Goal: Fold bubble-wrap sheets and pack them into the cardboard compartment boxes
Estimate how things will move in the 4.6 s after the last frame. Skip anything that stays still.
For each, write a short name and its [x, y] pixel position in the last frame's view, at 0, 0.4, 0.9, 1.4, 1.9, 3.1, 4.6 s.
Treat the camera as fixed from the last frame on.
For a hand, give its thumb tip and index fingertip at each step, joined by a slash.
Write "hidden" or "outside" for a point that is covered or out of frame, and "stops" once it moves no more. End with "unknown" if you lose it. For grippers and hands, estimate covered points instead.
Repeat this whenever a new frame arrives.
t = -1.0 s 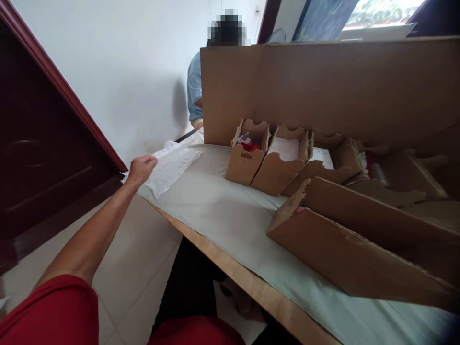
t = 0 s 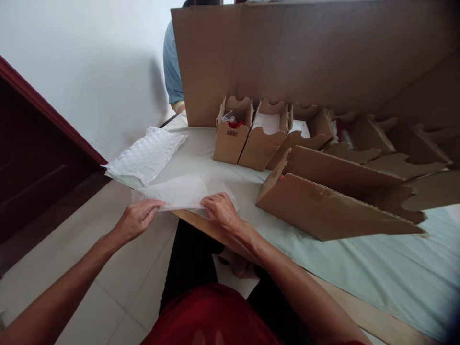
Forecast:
translucent bubble-wrap sheet: [181, 192] [212, 178] [214, 204] [215, 206] [215, 201] [201, 198] [211, 189]
left hand: [156, 207]/[165, 203] [156, 180]/[166, 179] [178, 210]/[180, 211] [197, 187]/[195, 190] [214, 219]/[221, 206] [178, 186]/[168, 188] [196, 185]/[197, 189]
right hand: [204, 206]/[202, 210] [229, 188]/[221, 186] [233, 238]/[228, 243] [245, 215]/[246, 221] [250, 215]/[249, 219] [217, 229]/[216, 216] [216, 203]/[209, 195]

